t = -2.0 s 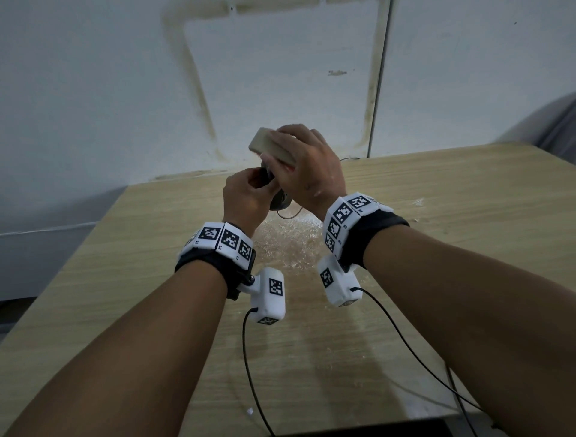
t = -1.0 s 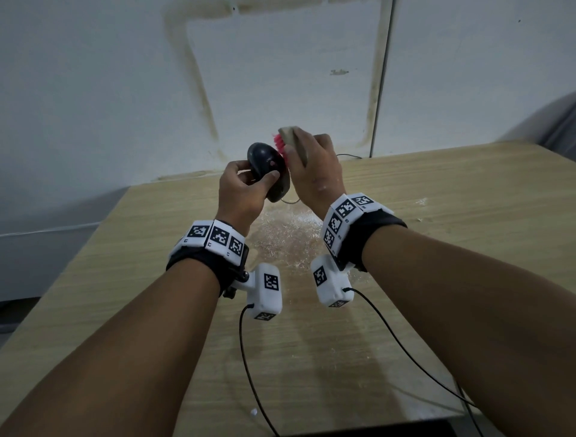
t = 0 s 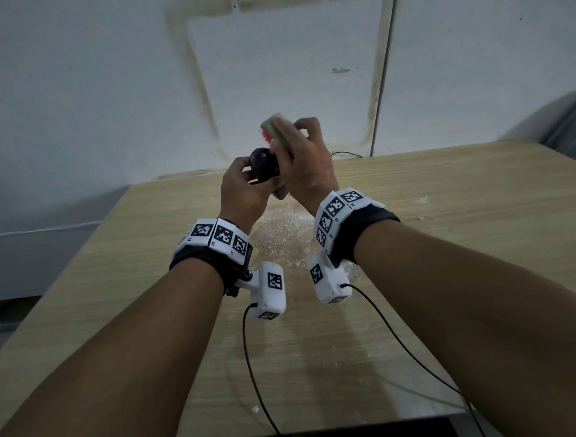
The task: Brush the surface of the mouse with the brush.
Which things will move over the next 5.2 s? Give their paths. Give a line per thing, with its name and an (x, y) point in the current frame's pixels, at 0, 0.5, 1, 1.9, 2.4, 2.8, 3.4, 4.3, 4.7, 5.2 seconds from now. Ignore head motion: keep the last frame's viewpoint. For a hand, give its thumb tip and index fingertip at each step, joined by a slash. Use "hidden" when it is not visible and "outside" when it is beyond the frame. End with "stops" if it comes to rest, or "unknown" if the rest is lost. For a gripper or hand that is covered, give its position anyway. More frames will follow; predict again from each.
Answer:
black wired computer mouse: (265, 168) (259, 168) (257, 169) (254, 172) (252, 172) (265, 170) (264, 168) (263, 185) stops
scrub brush with pink bristles: (275, 134) (267, 138) (266, 143) (259, 148) (260, 149) (289, 142) (292, 149) (260, 151) (267, 144) (272, 147)
left hand: (285, 178)/(265, 165) (282, 179)/(258, 167) (281, 180)/(260, 163) (277, 174)/(263, 161) (277, 175)/(263, 160) (277, 174)/(264, 160) (262, 166)/(258, 165) (268, 171)/(267, 170) (257, 165)/(264, 171) (263, 173)/(269, 171)
right hand: (275, 136)/(275, 118) (268, 139)/(269, 119) (271, 133)/(266, 121) (263, 142)/(263, 125) (266, 141)/(263, 128) (292, 132)/(289, 125) (296, 142)/(293, 129) (264, 145)/(263, 127) (273, 142)/(275, 121) (273, 149)/(279, 126)

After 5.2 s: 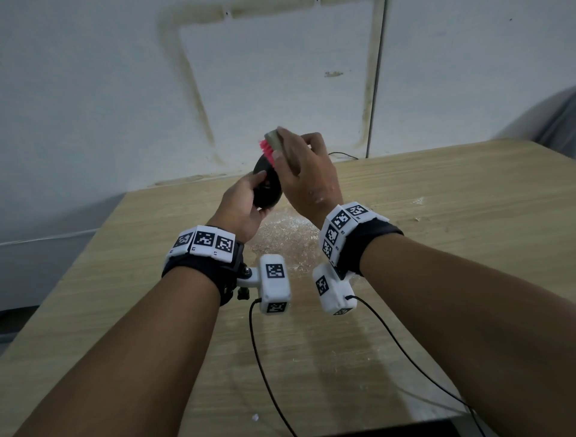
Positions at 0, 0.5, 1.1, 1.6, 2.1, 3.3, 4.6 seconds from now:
black wired computer mouse: (266, 182) (264, 184) (256, 184) (256, 180) (262, 173) (262, 183) (300, 213)
scrub brush with pink bristles: (275, 149) (264, 147) (261, 158) (263, 155) (276, 151) (269, 155) (306, 176)
left hand: (266, 174)/(272, 173) (264, 177)/(266, 168) (255, 163)/(265, 166) (253, 164)/(261, 164) (256, 163)/(264, 164) (261, 175)/(268, 175) (301, 207)/(301, 197)
right hand: (276, 150)/(282, 127) (268, 144)/(270, 126) (264, 163)/(269, 132) (266, 161)/(274, 127) (273, 152)/(283, 128) (279, 150)/(278, 125) (309, 179)/(312, 159)

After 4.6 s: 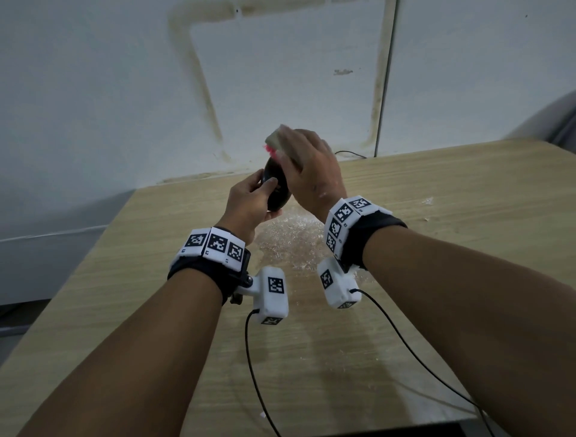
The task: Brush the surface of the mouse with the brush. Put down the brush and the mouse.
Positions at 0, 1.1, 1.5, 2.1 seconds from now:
black wired computer mouse: (275, 185) (272, 137) (250, 102) (226, 91)
scrub brush with pink bristles: (279, 146) (314, 111) (299, 58) (294, 99)
left hand: (275, 179)/(276, 169) (264, 131)/(267, 121) (247, 90)/(243, 94) (223, 73)/(214, 81)
right hand: (281, 150)/(284, 129) (316, 98)/(314, 103) (302, 53)/(303, 59) (279, 45)/(284, 62)

